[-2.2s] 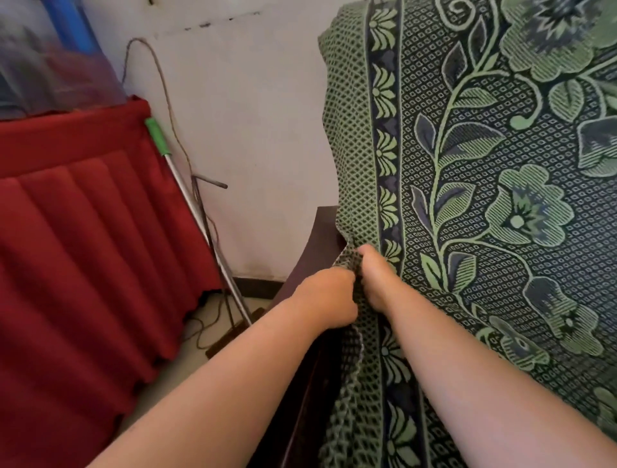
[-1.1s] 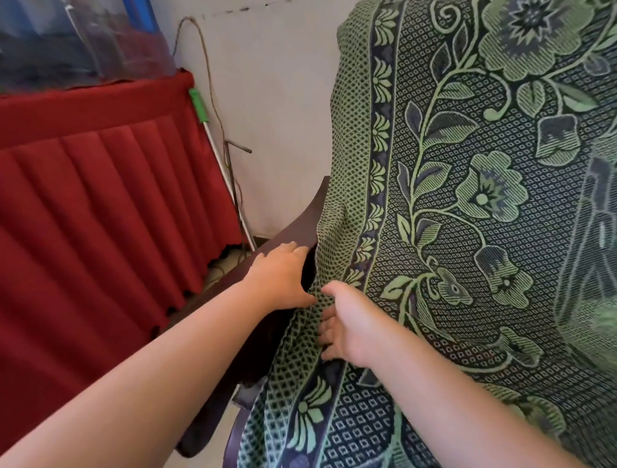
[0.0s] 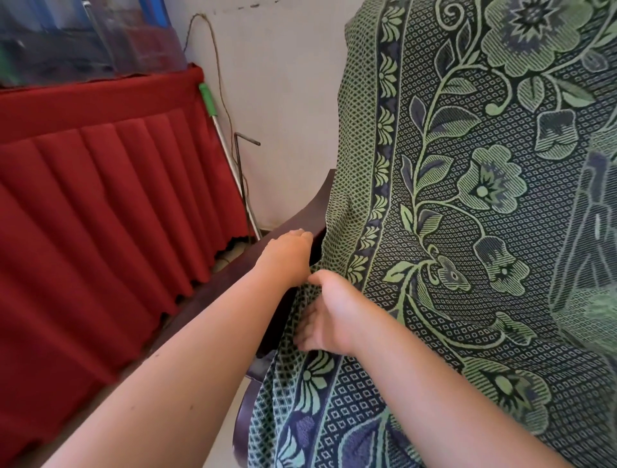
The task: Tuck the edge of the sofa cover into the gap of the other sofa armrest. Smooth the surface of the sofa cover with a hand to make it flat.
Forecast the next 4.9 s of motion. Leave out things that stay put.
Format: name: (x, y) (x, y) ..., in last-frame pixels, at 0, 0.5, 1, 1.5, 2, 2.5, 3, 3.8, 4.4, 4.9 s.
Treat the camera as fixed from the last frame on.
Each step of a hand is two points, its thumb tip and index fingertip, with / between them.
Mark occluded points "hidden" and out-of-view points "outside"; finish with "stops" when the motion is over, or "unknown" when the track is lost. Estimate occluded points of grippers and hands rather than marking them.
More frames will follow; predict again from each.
green patterned sofa cover: (472, 222) (475, 230) (479, 234) (518, 222) (538, 232) (581, 247) (588, 249) outside outside (609, 314)
left hand: (306, 270)/(307, 238) (300, 266)/(308, 237) (301, 260)/(307, 241) (355, 283)/(337, 283) (361, 263)/(348, 266) (337, 263)/(336, 262) (437, 291)/(428, 262) (469, 318)/(458, 289) (493, 345)/(475, 315) (522, 366)/(513, 337)
right hand: (306, 283)/(293, 307) (304, 300)/(295, 322) (278, 337)/(275, 345) (392, 289)/(391, 294) (397, 295)/(398, 310) (431, 313)/(420, 309) (461, 315)/(446, 304) (545, 384)/(566, 371) outside (532, 372)/(532, 347)

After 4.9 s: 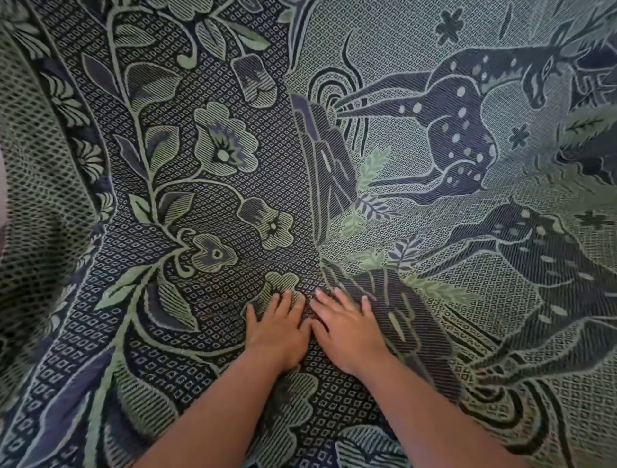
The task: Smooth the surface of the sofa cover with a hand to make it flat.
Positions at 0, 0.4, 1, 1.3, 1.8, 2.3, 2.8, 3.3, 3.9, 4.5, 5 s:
green patterned sofa cover: (347, 232) (342, 228) (333, 237) (334, 230) (335, 230) (337, 229) (345, 234) (344, 242) (351, 242) (366, 235) (362, 233)
left hand: (307, 312)/(299, 287) (257, 271)/(244, 243) (246, 271)/(230, 241) (249, 273)/(232, 241) (247, 263)/(235, 238) (244, 260)/(236, 237) (273, 314)/(267, 288) (284, 360)/(263, 318) (336, 388)/(325, 340) (359, 311)/(347, 277) (347, 290)/(342, 270)
right hand: (311, 314)/(311, 289) (324, 283)/(336, 259) (251, 277)/(263, 256) (298, 270)/(315, 249) (250, 266)/(253, 250) (322, 271)/(335, 252) (294, 302)/(299, 276) (309, 360)/(321, 318) (337, 381)/(332, 338) (390, 309)/(382, 281) (356, 284)/(360, 262)

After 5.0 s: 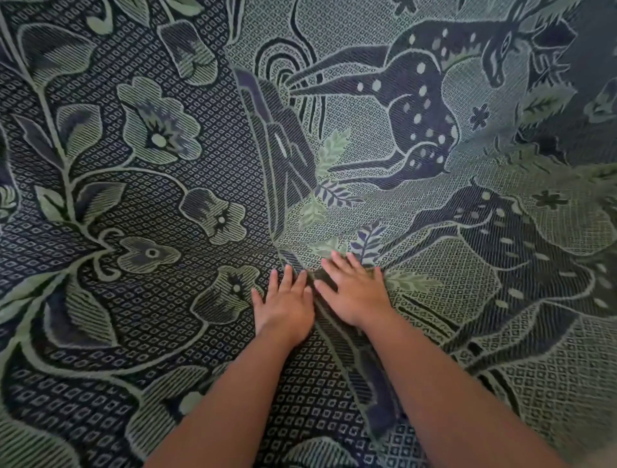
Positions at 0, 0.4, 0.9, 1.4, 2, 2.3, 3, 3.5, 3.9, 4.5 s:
green patterned sofa cover: (328, 222) (329, 219) (326, 220) (330, 220) (342, 219) (342, 219) (342, 219) (355, 191) (334, 203) (359, 211)
left hand: (306, 284)/(301, 263) (308, 286)/(298, 259) (303, 280)/(295, 255) (309, 278)/(295, 256) (253, 200)/(262, 205) (143, 4)/(175, 45) (329, 2)/(323, 26) (336, 190)/(327, 189) (328, 205)/(320, 190) (352, 210)/(329, 193)
right hand: (314, 278)/(320, 254) (396, 261)/(412, 241) (312, 261)/(320, 240) (383, 258)/(398, 240) (328, 191)/(319, 195) outside outside (356, 153)/(350, 163) (331, 200)/(328, 197) (411, 213)/(419, 196)

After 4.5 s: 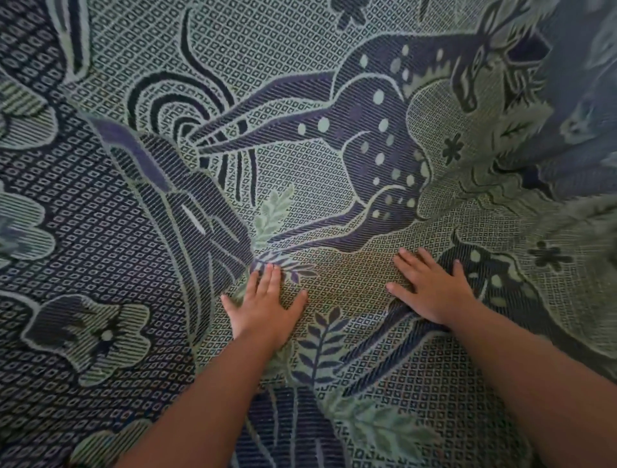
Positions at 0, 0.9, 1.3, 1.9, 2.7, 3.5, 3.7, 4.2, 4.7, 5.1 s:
green patterned sofa cover: (323, 256) (309, 257) (333, 259) (358, 256) (369, 244) (381, 240) (387, 238) (417, 232) (442, 223) (454, 206)
left hand: (306, 287)/(276, 259) (287, 284)/(266, 259) (329, 307)/(310, 273) (365, 343)/(336, 299) (523, 318)/(486, 279) (546, 322)/(497, 292) (552, 332)/(500, 308) outside/(606, 329) outside outside
right hand: (383, 282)/(391, 252) (331, 274)/(330, 243) (364, 298)/(357, 270) (472, 330)/(475, 290) (530, 301)/(501, 273) (612, 269)/(597, 236) outside outside outside outside

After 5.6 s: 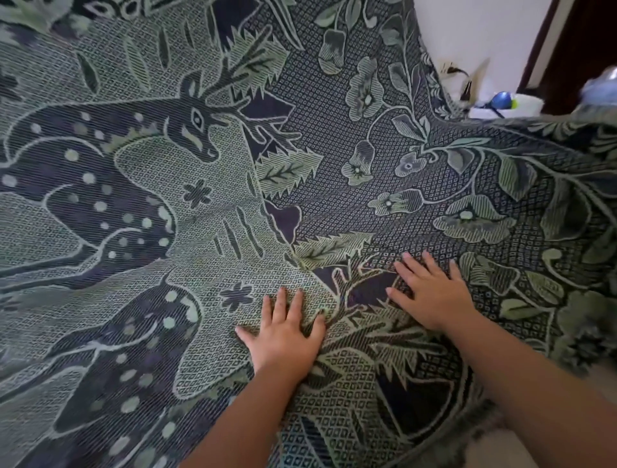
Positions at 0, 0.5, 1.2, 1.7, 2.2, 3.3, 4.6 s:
green patterned sofa cover: (255, 246) (238, 242) (264, 241) (285, 243) (285, 229) (257, 203) (272, 193)
left hand: (320, 311)/(299, 283) (298, 294)/(288, 271) (330, 274)/(323, 254) (367, 291)/(349, 266) (334, 259)/(315, 243) (281, 230)/(262, 212) (301, 216)/(291, 205)
right hand: (385, 285)/(394, 257) (295, 282)/(293, 267) (359, 266)/(358, 246) (396, 276)/(407, 249) (394, 247)/(411, 223) (343, 212)/(357, 195) (328, 201)/(330, 188)

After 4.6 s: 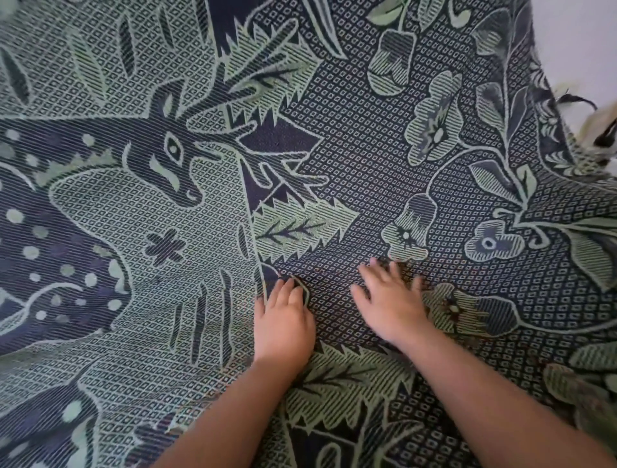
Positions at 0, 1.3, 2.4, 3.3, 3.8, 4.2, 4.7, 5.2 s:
green patterned sofa cover: (270, 256) (313, 307) (310, 378) (46, 398) (47, 407) (93, 369) (96, 342) (124, 314)
left hand: (305, 299)/(296, 274) (420, 449)/(384, 385) outside outside outside outside (150, 412)/(148, 358) (164, 376)/(162, 333)
right hand: (350, 281)/(359, 256) (457, 418)/(457, 360) outside outside outside/(317, 406) outside/(243, 414) (173, 396)/(181, 340) (206, 357)/(238, 311)

